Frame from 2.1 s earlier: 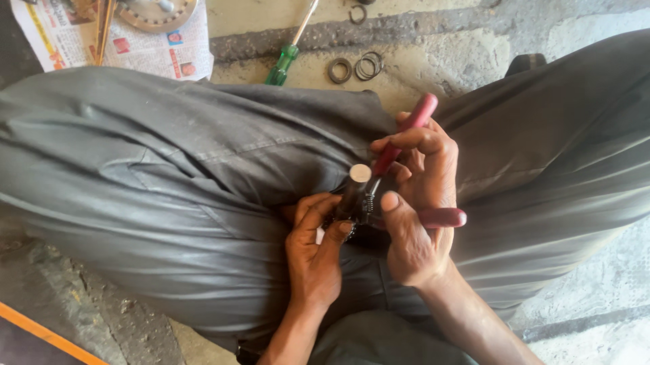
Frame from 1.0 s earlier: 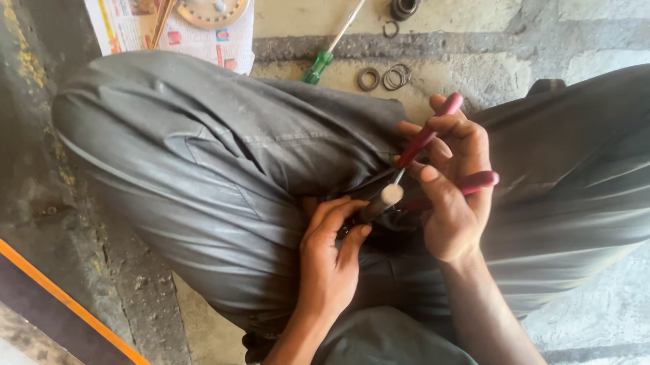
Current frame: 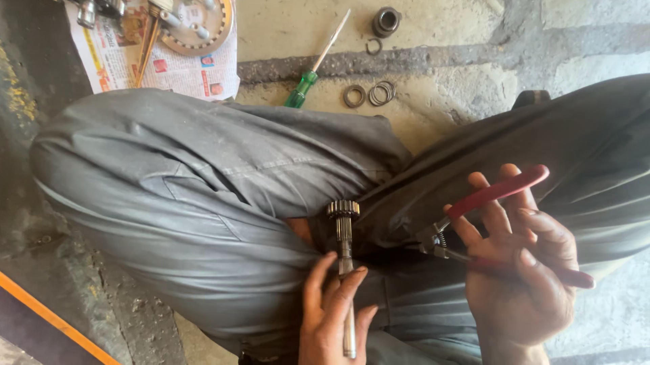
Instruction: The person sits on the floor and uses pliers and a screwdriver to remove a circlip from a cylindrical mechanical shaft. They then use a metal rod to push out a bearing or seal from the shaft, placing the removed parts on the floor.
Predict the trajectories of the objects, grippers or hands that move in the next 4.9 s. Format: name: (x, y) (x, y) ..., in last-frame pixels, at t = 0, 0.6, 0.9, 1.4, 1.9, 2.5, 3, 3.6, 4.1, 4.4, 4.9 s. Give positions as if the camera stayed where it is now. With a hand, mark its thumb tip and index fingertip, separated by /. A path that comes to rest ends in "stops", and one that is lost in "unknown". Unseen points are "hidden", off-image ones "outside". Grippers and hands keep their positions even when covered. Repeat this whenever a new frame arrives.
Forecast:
red-handled circlip pliers: (437, 239) (421, 286) (420, 283) (467, 297) (394, 277) (451, 222) (420, 237) (417, 244) (386, 241) stops
steel shaft with gear: (346, 269) (346, 257) (341, 249) (344, 252) (366, 271) (378, 272) (380, 263) (383, 262) (380, 226) (376, 223) (374, 222)
left hand: (367, 315)/(363, 277) (426, 294)/(417, 271) (419, 287)/(407, 283) (359, 245)/(335, 246) (368, 245)/(371, 256) (398, 230)/(376, 220) (386, 216)/(378, 218) (381, 235)/(381, 222) (366, 234)/(370, 229) (378, 246)/(381, 255) (385, 249)/(385, 251)
right hand: (524, 259)/(528, 227) (497, 312)/(498, 271) (446, 295)/(436, 253) (474, 326)/(447, 292) (450, 335)/(373, 319) (495, 289)/(416, 255) (482, 302)/(398, 273) (461, 317)/(385, 288) (433, 306)/(365, 295) (428, 299)/(366, 290) (428, 292)/(382, 287)

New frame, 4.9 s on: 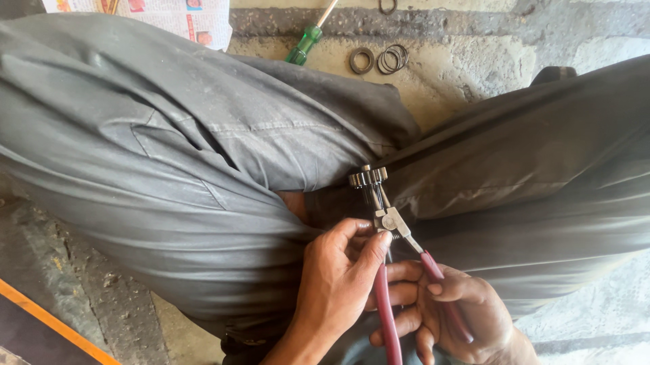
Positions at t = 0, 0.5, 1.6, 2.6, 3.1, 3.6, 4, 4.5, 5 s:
red-handled circlip pliers: (391, 223) (390, 223) (390, 222) (390, 214) (394, 210) (390, 212) (391, 214) (390, 213) (386, 210)
steel shaft with gear: (374, 205) (373, 205) (376, 218) (378, 213) (399, 234) stops
green-handled screwdriver: (317, 27) (317, 27) (317, 27) (317, 27) (317, 27) (317, 27) (320, 28) (325, 32) (312, 229)
left hand: (388, 235)/(385, 237) (388, 235)/(385, 231) (392, 243)/(388, 224) (390, 228)/(385, 219) (363, 187)/(369, 186) (347, 180)/(339, 164) (351, 23)/(335, 2) (336, 10)/outside (305, 255)/(307, 184)
right hand: (432, 283)/(378, 275) (431, 284)/(407, 247) (430, 278)/(405, 245) (389, 327)/(433, 237) (405, 318)/(437, 232) (413, 318)/(433, 231) (417, 323)/(436, 234) stops

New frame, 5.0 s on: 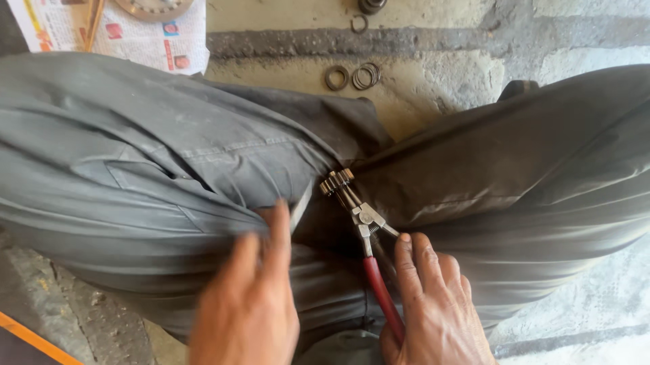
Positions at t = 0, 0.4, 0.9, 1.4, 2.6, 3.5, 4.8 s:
red-handled circlip pliers: (367, 218) (368, 217) (369, 217) (367, 213) (492, 270) (446, 244) (434, 234)
steel shaft with gear: (376, 243) (376, 243) (376, 243) (376, 243) (361, 234) (356, 249) (359, 159)
green-handled screwdriver: (284, 238) (304, 243) (314, 234) (316, 221) (321, 221) (310, 210) (310, 210)
left hand: (282, 263)/(282, 196) (310, 273)/(313, 223) (313, 271)/(310, 214) (321, 248)/(308, 205) (375, 221)/(342, 223) (352, 258)/(367, 228) (385, 171)/(360, 158)
right hand: (400, 327)/(412, 236) (398, 323)/(412, 234) (398, 323)/(412, 232) (396, 318)/(411, 229) (475, 303)/(466, 263) (497, 285)/(446, 267) (541, 286)/(555, 240)

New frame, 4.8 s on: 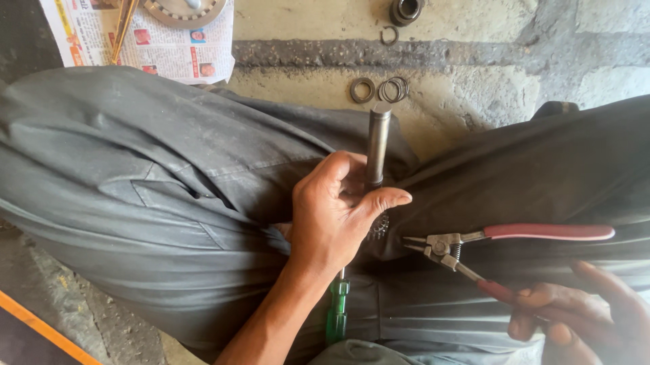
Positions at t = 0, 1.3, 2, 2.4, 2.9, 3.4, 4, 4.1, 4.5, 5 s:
red-handled circlip pliers: (447, 249) (495, 287) (446, 277) (430, 288) (425, 288) (431, 295) (433, 296) (432, 297) (431, 297) (437, 298)
steel shaft with gear: (376, 177) (416, 211) (420, 220) (423, 226) (418, 231) (419, 233) (430, 234) stops
left hand: (402, 190)/(377, 175) (407, 196)/(423, 234) (414, 199)/(425, 242) (410, 203)/(435, 248) (403, 203)/(450, 234) (400, 204)/(451, 242) (414, 203)/(476, 231) (418, 202)/(466, 243) (417, 202)/(469, 235) (414, 203)/(448, 259)
right hand: (558, 313)/(574, 264) (608, 247)/(586, 211) (585, 220)/(540, 185) (587, 276)/(527, 216) (577, 290)/(510, 210) (569, 267)/(516, 211) (586, 275)/(538, 234) (585, 265)/(534, 228) (564, 246)/(519, 213) (589, 244)/(542, 216)

